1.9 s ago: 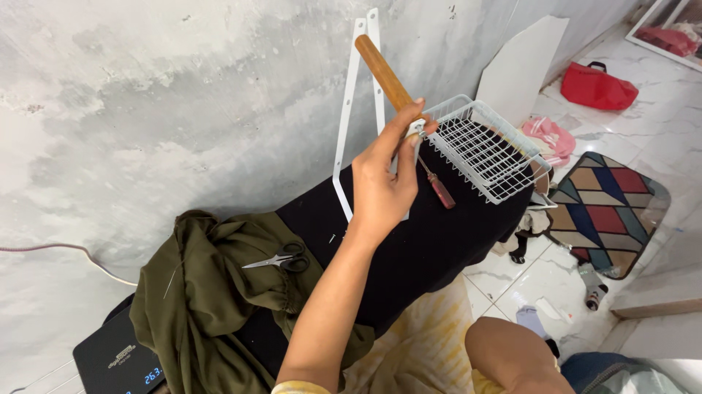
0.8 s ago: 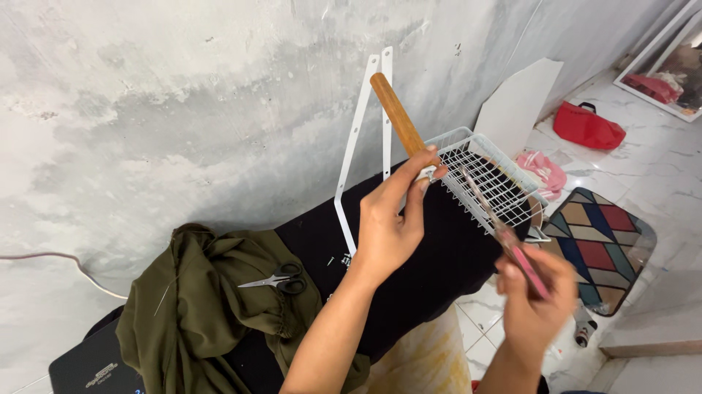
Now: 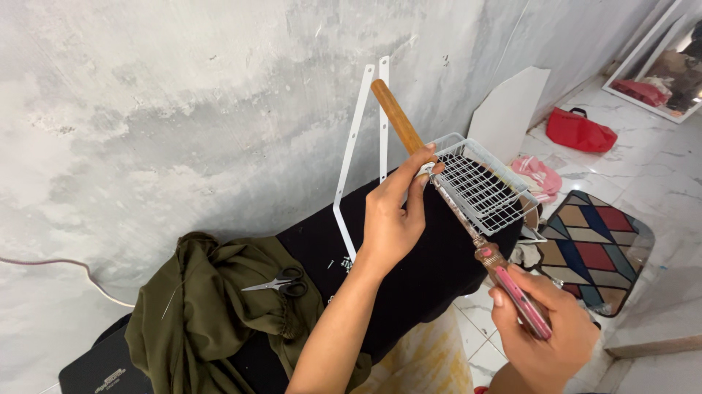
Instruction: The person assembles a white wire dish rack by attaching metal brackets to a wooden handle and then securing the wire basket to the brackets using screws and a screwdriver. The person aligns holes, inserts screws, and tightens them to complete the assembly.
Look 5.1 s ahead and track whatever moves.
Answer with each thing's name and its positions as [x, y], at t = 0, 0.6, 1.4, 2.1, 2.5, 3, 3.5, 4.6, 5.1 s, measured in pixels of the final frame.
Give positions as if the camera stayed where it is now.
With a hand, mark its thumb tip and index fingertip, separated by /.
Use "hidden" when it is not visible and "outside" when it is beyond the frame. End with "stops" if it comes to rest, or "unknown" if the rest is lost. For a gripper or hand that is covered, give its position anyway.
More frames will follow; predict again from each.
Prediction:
wooden handle: [398, 120] [409, 119] [410, 114] [415, 113] stops
white metal bracket: [337, 206] [337, 207] [341, 206] [342, 206] [344, 206] stops
white metal bracket: [384, 167] [384, 175] [383, 176] [383, 180] [383, 181] stops
pink-handled screwdriver: [490, 257] [512, 245] [509, 241] [518, 236] [516, 234] [524, 234] [524, 235] [535, 232] [533, 228]
left hand: [425, 176]/[430, 145] [433, 178]/[443, 147] [440, 170]/[447, 138] [443, 168]/[451, 137] [442, 169]/[450, 134] [447, 169]/[455, 136] [448, 169]/[455, 134] [455, 168]/[463, 133] [451, 164]/[458, 131]
right hand: [498, 283]/[525, 270] [522, 272]/[552, 275] [519, 268]/[547, 265] [533, 255]/[559, 253] [529, 265]/[547, 268] [556, 256]/[566, 251] [536, 264]/[559, 266] [553, 255]/[578, 248] [542, 253]/[564, 253]

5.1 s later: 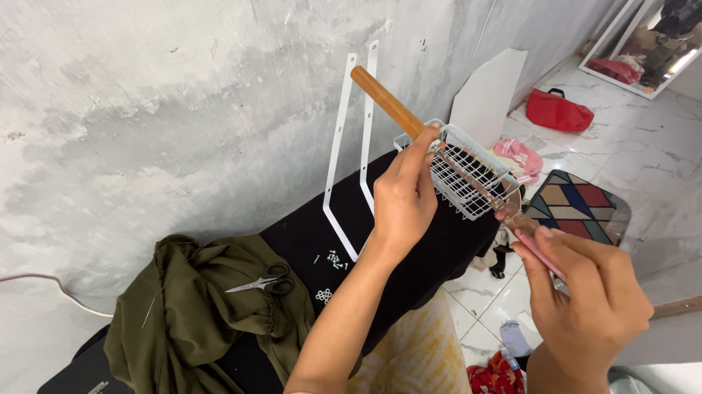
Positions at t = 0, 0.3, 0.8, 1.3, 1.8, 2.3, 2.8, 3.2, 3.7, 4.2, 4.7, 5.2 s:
wooden handle: [389, 103] [388, 101] [388, 102] [390, 102] [392, 100] [393, 104] [391, 101] [393, 107] [394, 101] [403, 89] [409, 97] [411, 101]
white metal bracket: [326, 206] [328, 205] [327, 205] [331, 203] [330, 201] [330, 203] [331, 202] [338, 202] [339, 203] [344, 204] stops
white metal bracket: [363, 182] [363, 180] [362, 180] [362, 181] [361, 177] [361, 180] [361, 178] [373, 90] [374, 104] [378, 119] [364, 190] [366, 186]
pink-handled screwdriver: [511, 219] [509, 217] [509, 216] [507, 215] [513, 213] [512, 217] [506, 214] [501, 219] [516, 218] [539, 211] [551, 212] [543, 199]
left hand: [429, 157]/[433, 122] [427, 158]/[434, 123] [429, 155]/[433, 123] [428, 157]/[433, 124] [432, 156]/[439, 123] [432, 161]/[439, 129] [431, 155]/[435, 122] [403, 123]/[391, 100] [414, 117]/[413, 104] [459, 171]/[440, 102] [464, 142]/[456, 110] [462, 146]/[456, 115]
right hand: [523, 244]/[544, 242] [532, 237]/[546, 228] [517, 240]/[538, 240] [512, 239]/[550, 231] [532, 233]/[549, 226] [524, 246]/[549, 242] [507, 239]/[542, 226] [511, 246]/[534, 237] [528, 241]/[564, 245] [560, 233]/[589, 241] [575, 232]/[607, 242] [567, 220]/[599, 225]

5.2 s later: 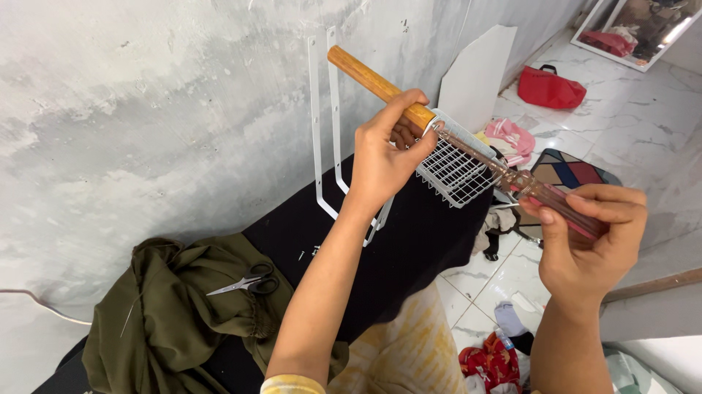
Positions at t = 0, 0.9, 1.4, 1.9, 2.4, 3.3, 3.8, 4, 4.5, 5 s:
pink-handled screwdriver: [522, 183] [513, 186] [504, 185] [500, 190] [510, 176] [510, 183] [507, 181] [507, 185] [502, 183] [510, 183]
left hand: [436, 131]/[428, 99] [434, 130]/[426, 96] [434, 125]/[424, 94] [432, 127]/[422, 96] [429, 125]/[418, 95] [432, 131]/[421, 97] [431, 134]/[421, 100] [432, 135]/[421, 97] [399, 93]/[338, 60] [399, 81]/[407, 83]
right hand: [547, 203]/[579, 206] [522, 209]/[545, 212] [535, 203]/[539, 194] [510, 219]/[536, 201] [543, 186]/[526, 195] [530, 198]/[527, 169] [533, 193]/[524, 184] [536, 192]/[521, 184] [513, 210]/[515, 181] [524, 209]/[531, 179]

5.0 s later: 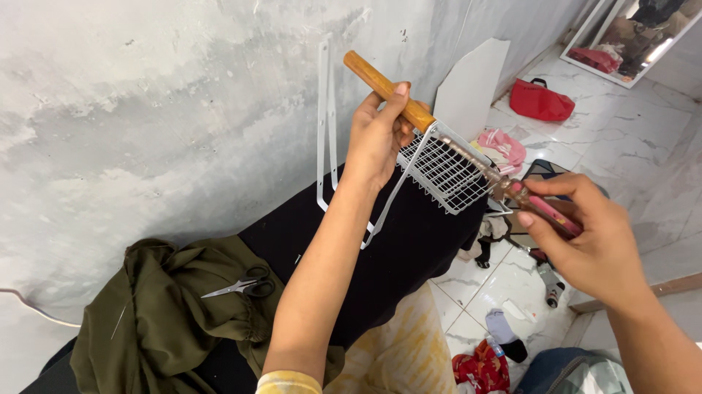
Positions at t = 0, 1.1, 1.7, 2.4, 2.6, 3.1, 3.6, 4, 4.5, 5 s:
wooden handle: [388, 91] [374, 81] [379, 89] [381, 87] [381, 83] [382, 83] [382, 82] [379, 84] [381, 86] [387, 89]
white metal bracket: [320, 199] [329, 194] [324, 170] [326, 186] [326, 188] [328, 180] [325, 180] [325, 173] [325, 186] [325, 187]
white metal bracket: [335, 181] [338, 166] [331, 149] [338, 151] [340, 154] [341, 146] [341, 141] [340, 137] [341, 149] [343, 147]
pink-handled screwdriver: [510, 189] [492, 192] [495, 196] [499, 187] [500, 187] [507, 179] [495, 188] [497, 192] [496, 192] [507, 194]
left hand: [403, 86]/[410, 89] [398, 83]/[399, 93] [397, 89]/[399, 101] [402, 87]/[402, 94] [406, 82]/[404, 90] [404, 85]/[403, 94] [406, 87]/[403, 89] [398, 87]/[403, 86] [406, 90]/[403, 92] [409, 93]/[405, 94]
right hand: [524, 215]/[531, 186] [497, 213]/[511, 190] [512, 225]/[522, 198] [528, 206]/[520, 187] [519, 225]/[528, 196] [534, 189]/[522, 179] [501, 213]/[516, 190] [526, 184]/[497, 184] [497, 228]/[500, 192] [532, 206]/[522, 189]

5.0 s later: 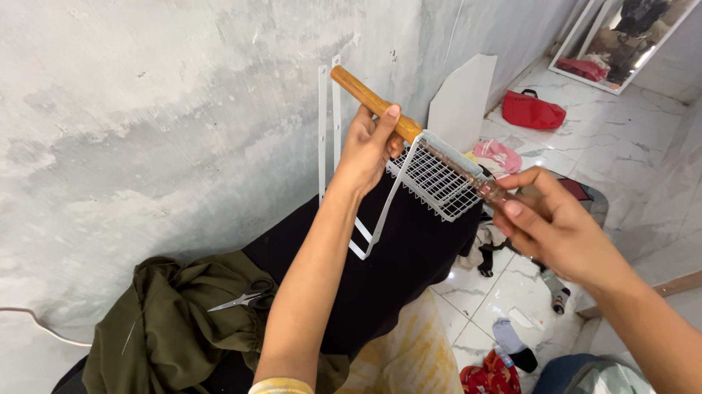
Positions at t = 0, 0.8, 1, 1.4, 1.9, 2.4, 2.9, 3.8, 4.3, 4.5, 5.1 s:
wooden handle: [375, 104] [371, 105] [366, 102] [352, 106] [337, 112] [321, 132] [353, 120] [336, 108] [383, 141] [402, 138] [432, 141]
white metal bracket: [322, 197] [321, 207] [318, 203] [318, 186] [319, 209] [314, 196] [264, 200] [318, 237] [322, 263] [321, 255] [326, 244]
white metal bracket: [338, 159] [334, 176] [332, 166] [328, 158] [334, 192] [376, 212] [359, 185] [337, 153] [313, 187] [309, 184] [338, 174]
pink-handled screwdriver: [490, 193] [483, 192] [483, 192] [418, 220] [396, 219] stops
left hand: [395, 106]/[392, 108] [389, 107]/[389, 106] [380, 102]/[381, 102] [386, 117]/[373, 100] [389, 191]/[374, 166] [356, 213]/[358, 207] [338, 213]/[342, 206] [292, 192]/[274, 165] [243, 187]/[230, 144] [267, 189]/[249, 145] [311, 150]/[304, 154]
right hand: [513, 202]/[503, 188] [501, 207]/[496, 200] [508, 219]/[501, 204] [424, 236]/[424, 218] [374, 224]/[372, 217] [380, 224]/[380, 221] [379, 218]/[380, 216] [398, 150]/[396, 142] [450, 142]/[426, 153] [464, 139]/[438, 149] [487, 141]/[464, 141]

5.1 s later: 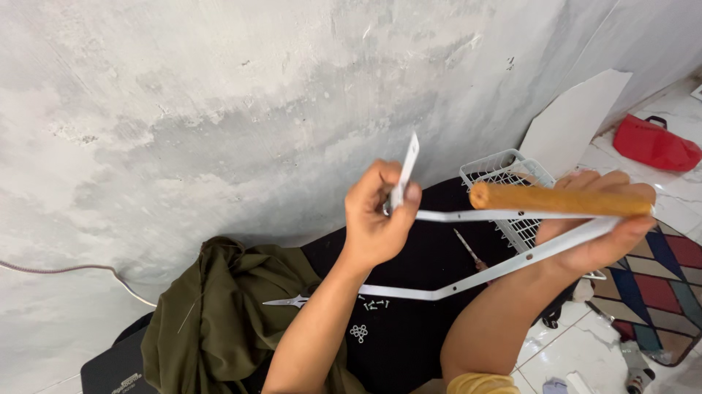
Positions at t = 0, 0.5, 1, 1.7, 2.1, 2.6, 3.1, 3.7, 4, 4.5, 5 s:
wooden handle: [560, 200] [472, 62] [432, 103] [461, 114] [477, 130] [479, 133] [475, 130] [476, 135] [475, 134] [462, 143] [464, 142]
white metal bracket: [406, 293] [430, 297] [434, 283] [436, 252] [443, 258] stops
white metal bracket: [437, 217] [434, 204] [369, 246] [406, 174] [406, 182] [402, 188] [400, 190] [399, 194] [396, 199] stops
left hand: [415, 187]/[406, 191] [396, 149]/[388, 162] [403, 167]/[387, 172] [429, 203]/[430, 192] [451, 219]/[449, 207] [452, 221]/[452, 210] [450, 223]/[451, 210] [452, 222]/[452, 214] stops
right hand: [648, 226]/[606, 211] [564, 180]/[582, 153] [420, 232]/[414, 210] [440, 233]/[437, 219] [455, 237]/[449, 225] [458, 239]/[452, 226] [456, 238]/[451, 226] [464, 226]/[463, 209] [497, 177]/[488, 153] [489, 185]/[474, 164] [482, 193]/[477, 160]

